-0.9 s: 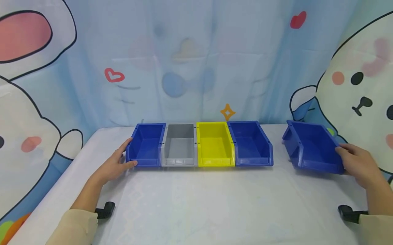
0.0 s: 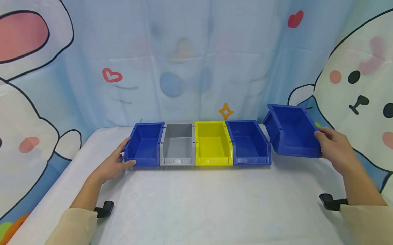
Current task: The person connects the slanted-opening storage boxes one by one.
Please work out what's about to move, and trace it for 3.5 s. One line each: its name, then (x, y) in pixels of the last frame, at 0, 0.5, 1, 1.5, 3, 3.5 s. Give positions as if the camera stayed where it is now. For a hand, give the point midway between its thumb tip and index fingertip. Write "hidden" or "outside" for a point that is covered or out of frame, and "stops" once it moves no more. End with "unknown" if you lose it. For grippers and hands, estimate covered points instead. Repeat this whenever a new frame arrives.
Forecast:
right hand: (326, 128) (322, 128) (320, 125) (315, 124) (279, 134) unknown

